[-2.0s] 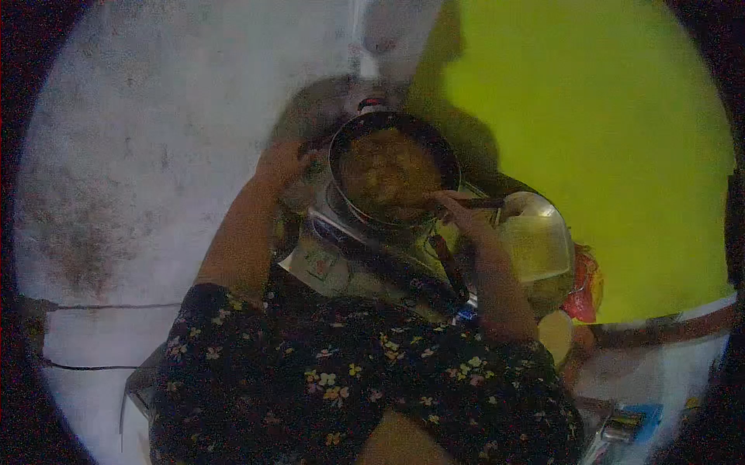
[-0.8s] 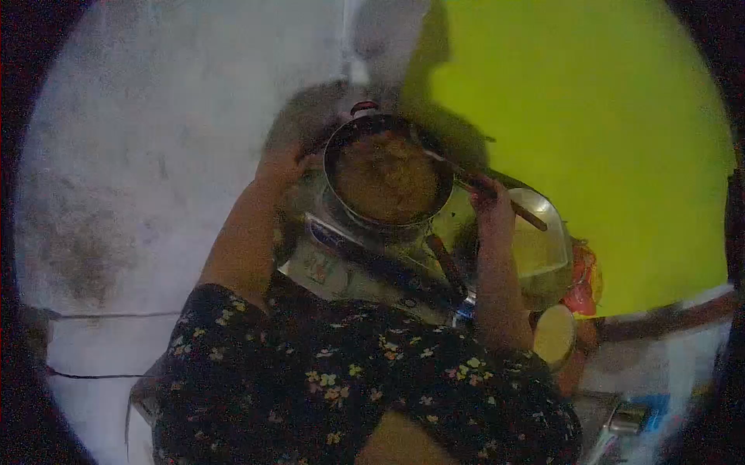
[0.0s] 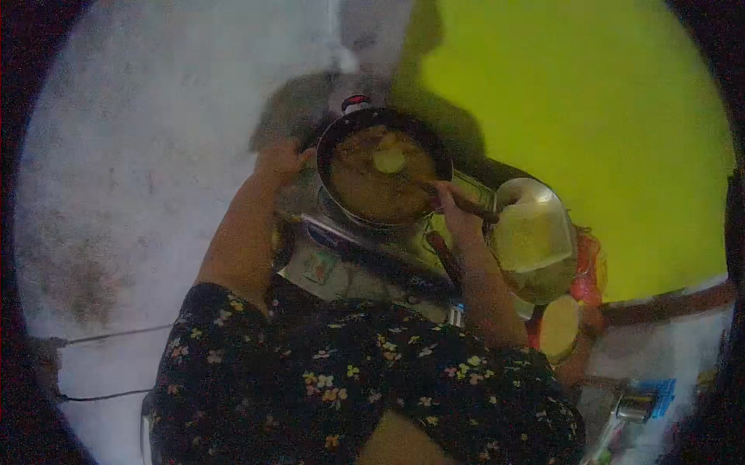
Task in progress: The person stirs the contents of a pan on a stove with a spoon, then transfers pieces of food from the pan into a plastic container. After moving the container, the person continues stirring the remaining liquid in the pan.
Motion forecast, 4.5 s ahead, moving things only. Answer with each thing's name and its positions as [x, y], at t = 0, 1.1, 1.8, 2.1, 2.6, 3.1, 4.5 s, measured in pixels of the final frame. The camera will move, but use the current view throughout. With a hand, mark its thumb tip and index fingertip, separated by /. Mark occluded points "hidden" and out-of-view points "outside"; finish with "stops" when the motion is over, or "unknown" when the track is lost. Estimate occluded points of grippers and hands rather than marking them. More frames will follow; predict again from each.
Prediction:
metal ladle with dark wooden handle: [433, 188] [433, 190] [436, 177] [443, 188] [447, 196] [448, 191] [424, 184]
right hand: [438, 186]/[431, 188] [445, 193]/[436, 195] [438, 187]/[437, 179] [448, 188]/[447, 187] [454, 193]/[445, 191] [456, 188]/[451, 188] [429, 194]/[423, 179]

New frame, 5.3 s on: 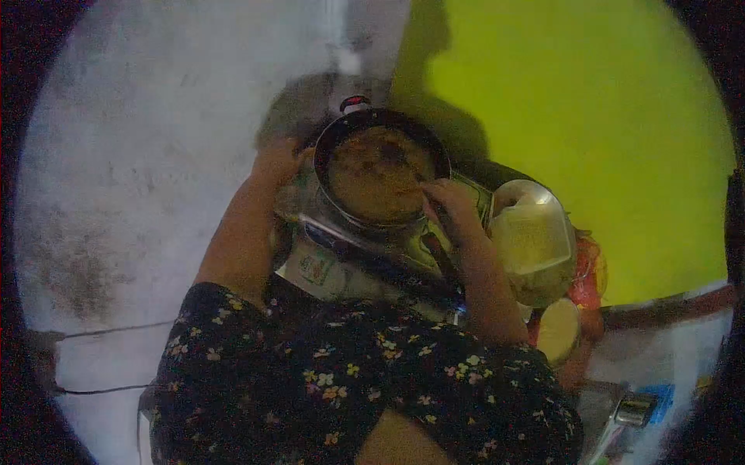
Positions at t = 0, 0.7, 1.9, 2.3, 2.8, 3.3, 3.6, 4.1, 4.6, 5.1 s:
metal ladle with dark wooden handle: [420, 186] [449, 192] [448, 196] [435, 177] [440, 205] [435, 214] [431, 205] [371, 183] [358, 199] [358, 210]
left hand: [311, 150]/[295, 147] [311, 149]/[292, 149] [308, 152]/[291, 150] [308, 155]/[292, 151] [312, 169]/[300, 167] stops
right hand: [425, 202]/[422, 186] [461, 190]/[461, 193] [455, 195]/[456, 197] [442, 178]/[444, 181] [445, 207]/[446, 212] [442, 217]/[442, 220] [451, 212]/[449, 217] [376, 186]/[377, 183] [363, 204]/[361, 196] [358, 213]/[359, 207]

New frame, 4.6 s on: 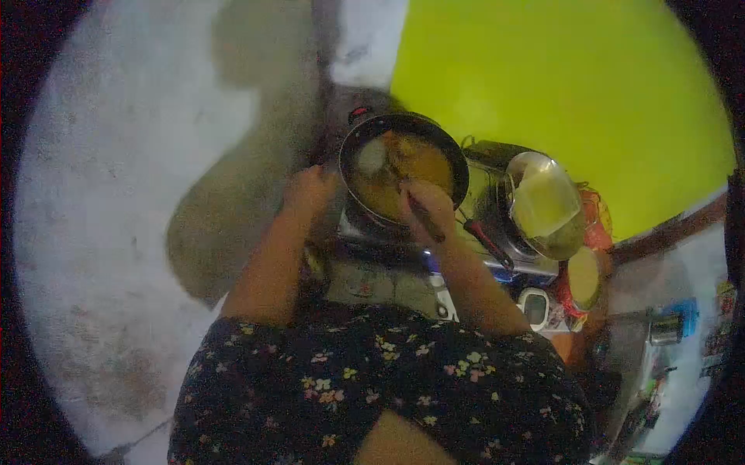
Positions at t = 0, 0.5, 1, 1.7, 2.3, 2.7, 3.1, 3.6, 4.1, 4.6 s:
metal ladle with dark wooden handle: [403, 191] [405, 201] [423, 197] [467, 186] [453, 182] [440, 185] [423, 188] [455, 171] [455, 192] [467, 178]
right hand: [408, 194]/[406, 187] [406, 204]/[405, 198] [423, 198]/[423, 197] [466, 186]/[467, 185] [457, 181]/[458, 182] [441, 190]/[438, 183] [436, 219]/[419, 200] [466, 178]/[467, 173] [451, 187]/[449, 190] [467, 176]/[474, 170]

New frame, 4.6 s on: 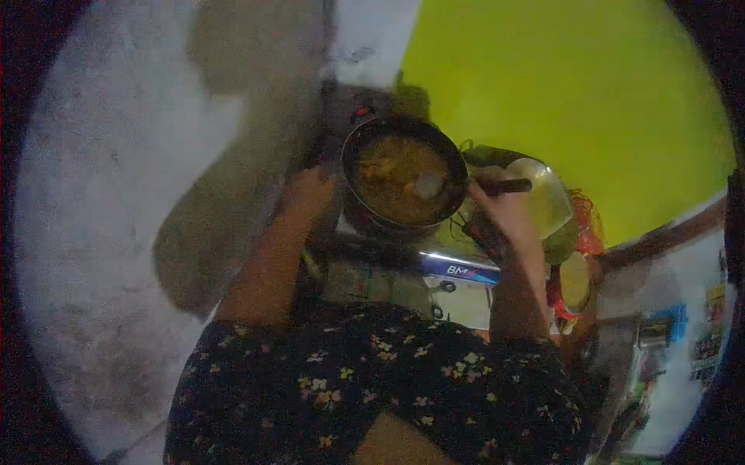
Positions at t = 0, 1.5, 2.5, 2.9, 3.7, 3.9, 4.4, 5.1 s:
metal ladle with dark wooden handle: [471, 186] [410, 185] [458, 183] [452, 197] [460, 184] [462, 197] [436, 198] [461, 170]
right hand: [472, 185]/[478, 178] [415, 195]/[412, 181] [464, 194]/[465, 185] [459, 197]/[456, 195] [466, 199]/[466, 189] [469, 200]/[467, 199] [440, 187]/[436, 189] [476, 166]/[467, 166]

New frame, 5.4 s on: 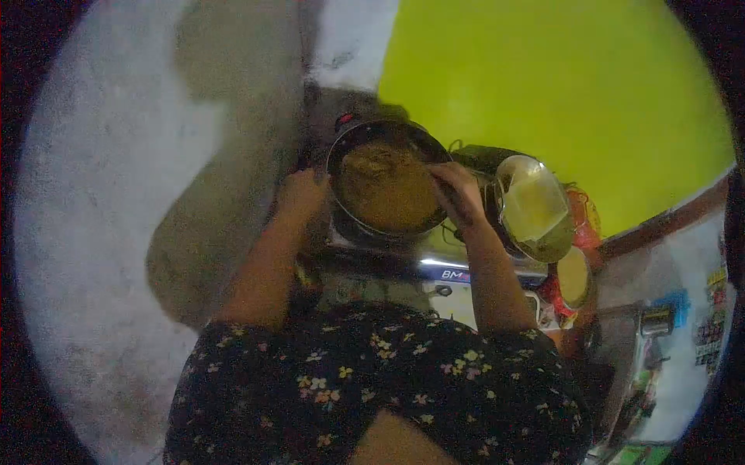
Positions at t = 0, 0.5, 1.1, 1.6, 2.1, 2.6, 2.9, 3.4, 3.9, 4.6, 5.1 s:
metal ladle with dark wooden handle: [431, 176] [445, 199] [471, 176] [470, 166] [468, 185] [467, 188] [466, 188] [470, 184] [471, 176] [478, 182] [471, 182]
right hand: [435, 182]/[433, 170] [452, 209]/[448, 198] [472, 184]/[473, 173] [469, 179]/[470, 170] [469, 187]/[469, 183] [472, 192]/[472, 188] [466, 192]/[468, 188] [475, 188]/[475, 185] [475, 184]/[479, 179] [482, 180]/[481, 183] [473, 181]/[476, 179]

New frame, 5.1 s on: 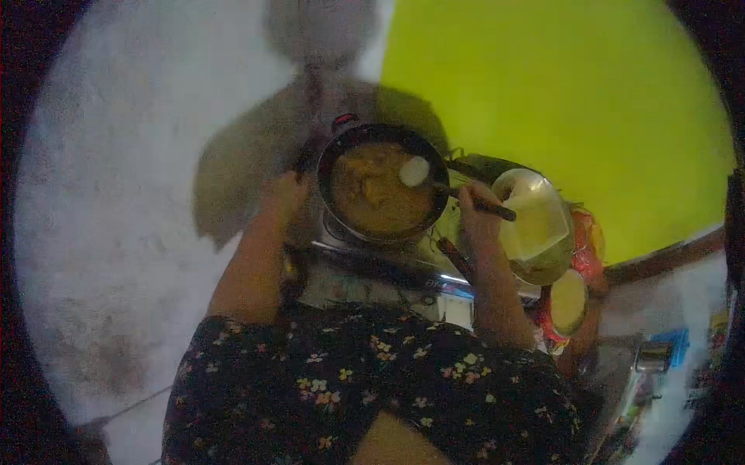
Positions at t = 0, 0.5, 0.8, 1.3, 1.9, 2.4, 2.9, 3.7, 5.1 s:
metal ladle with dark wooden handle: [456, 193] [455, 198] [459, 191] [436, 204] [439, 204] [430, 212] [434, 212] [450, 201] [414, 242]
right hand: [458, 193]/[463, 190] [456, 194]/[461, 198] [465, 192]/[468, 188] [437, 205]/[438, 200] [443, 200]/[442, 202] [436, 210]/[436, 209] [455, 207]/[446, 208] [468, 203]/[466, 203] [424, 247]/[421, 242]

